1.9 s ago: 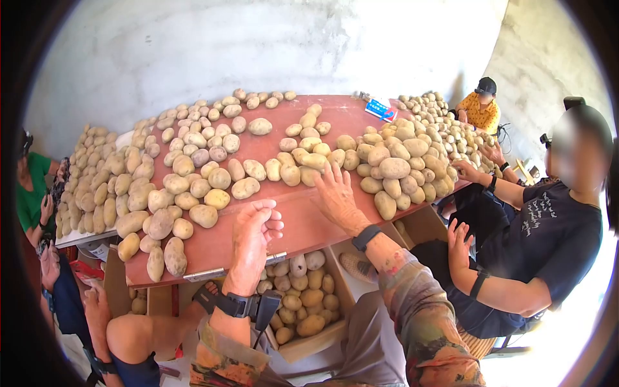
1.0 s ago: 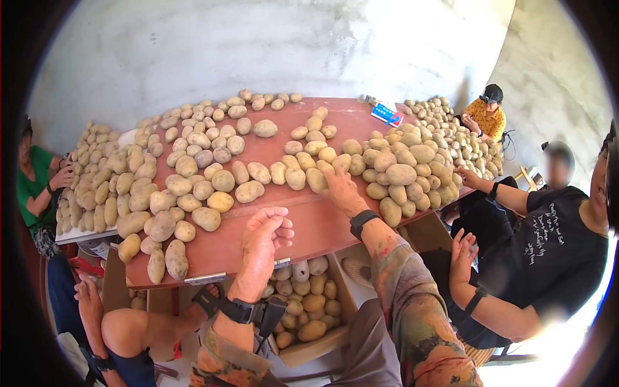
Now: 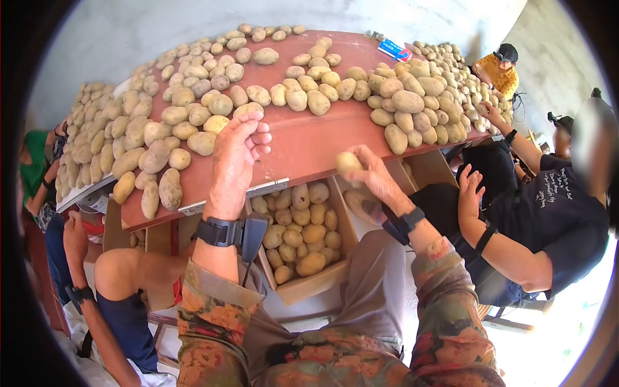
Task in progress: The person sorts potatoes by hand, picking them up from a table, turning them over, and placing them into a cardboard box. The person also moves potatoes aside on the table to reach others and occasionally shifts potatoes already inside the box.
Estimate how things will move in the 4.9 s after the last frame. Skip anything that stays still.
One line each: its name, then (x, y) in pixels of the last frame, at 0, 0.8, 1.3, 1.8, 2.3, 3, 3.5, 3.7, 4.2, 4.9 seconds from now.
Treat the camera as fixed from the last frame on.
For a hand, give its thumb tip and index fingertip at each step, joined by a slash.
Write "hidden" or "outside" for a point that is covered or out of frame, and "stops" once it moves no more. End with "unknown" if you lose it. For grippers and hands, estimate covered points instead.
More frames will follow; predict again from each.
round pale potato: (348, 164) (318, 192) stops
large oblong tan potato: (318, 103) (318, 103) (318, 103) (318, 103) (314, 100) (324, 133) (325, 155) (333, 159) (325, 191) hidden
right hand: (346, 177)/(345, 158) (321, 199)/(324, 180) (329, 180)/(326, 172) (330, 135)/(330, 117) (312, 115)/(318, 94) (325, 146)/(328, 122) (333, 150)/(328, 149) (339, 144)/(329, 153) (330, 173)/(327, 177) (334, 157)/(333, 159)

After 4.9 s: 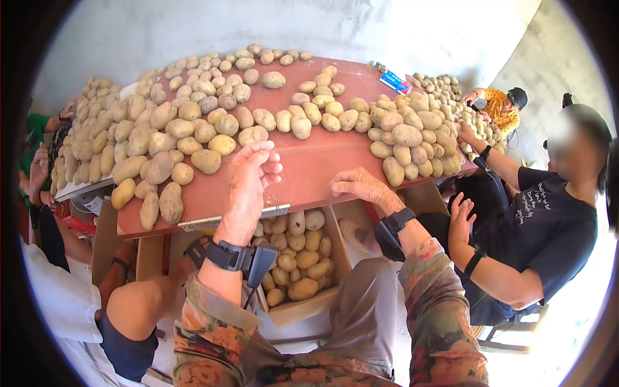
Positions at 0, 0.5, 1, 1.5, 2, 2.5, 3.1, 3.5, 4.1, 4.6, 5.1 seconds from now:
pale oval potato: (301, 127) (301, 127) (299, 131) (318, 151) (317, 195) (317, 201) (303, 259) hidden hidden hidden hidden
left hand: (264, 151)/(270, 145) (270, 151)/(277, 145) (268, 147)/(274, 142) (269, 149)/(276, 144) (269, 149)/(278, 145) (268, 153)/(274, 147) (272, 154)/(277, 148) (277, 157)/(283, 152) (280, 159)/(286, 154) (290, 160)/(296, 156) (300, 163)/(304, 158)
right hand: (334, 187)/(333, 189) (315, 143)/(317, 124) (297, 143)/(297, 126) (311, 164)/(314, 144) (309, 208)/(308, 187) (307, 214)/(308, 192) (306, 272)/(298, 250) (309, 264)/(303, 249) (314, 193)/(315, 170) (320, 180)/(328, 166) (324, 176)/(329, 164)

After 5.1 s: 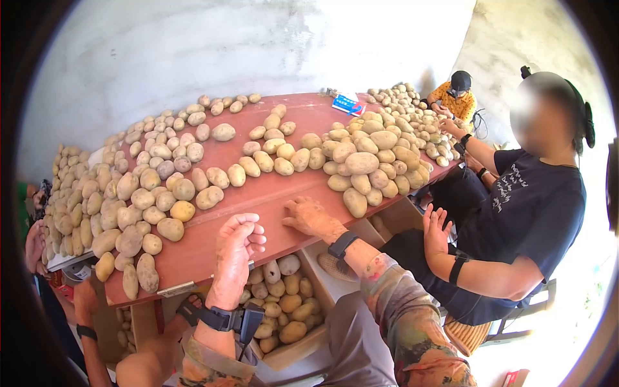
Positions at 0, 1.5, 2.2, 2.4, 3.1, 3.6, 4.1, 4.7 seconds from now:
yellowish oval potato: (283, 166) (282, 167) (280, 167) (280, 165) (280, 173) (295, 178) (311, 177) (311, 180)
tan oval potato: (301, 160) hidden hidden hidden hidden (299, 200) (311, 201) hidden
left hand: (249, 223)/(253, 218) (253, 222)/(259, 218) (265, 224)/(272, 221) (267, 227)/(274, 222) (264, 227)/(272, 224) stops
right hand: (284, 223)/(288, 210) (283, 173)/(289, 160) (272, 178)/(288, 163) (270, 173)/(287, 163) (280, 183)/(289, 173) (293, 187)/(304, 181) (308, 184)/(320, 176) (307, 199)/(311, 186)

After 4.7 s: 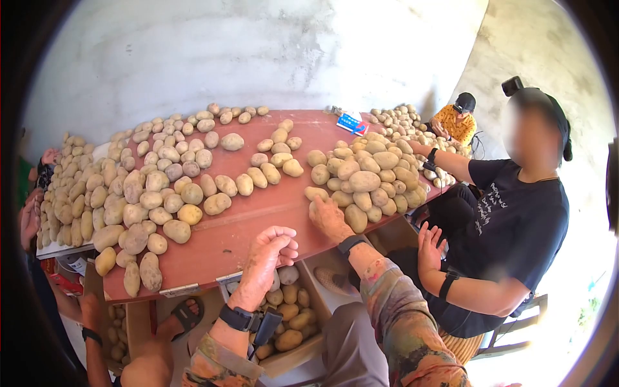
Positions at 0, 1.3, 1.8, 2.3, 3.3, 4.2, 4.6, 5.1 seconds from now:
right hand: (312, 212)/(316, 200) (307, 275)/(309, 271) (296, 316)/(303, 312) (263, 278)/(266, 269) (291, 244)/(296, 237) (304, 246)/(309, 243) (308, 242)/(312, 237) (313, 242)/(317, 236)

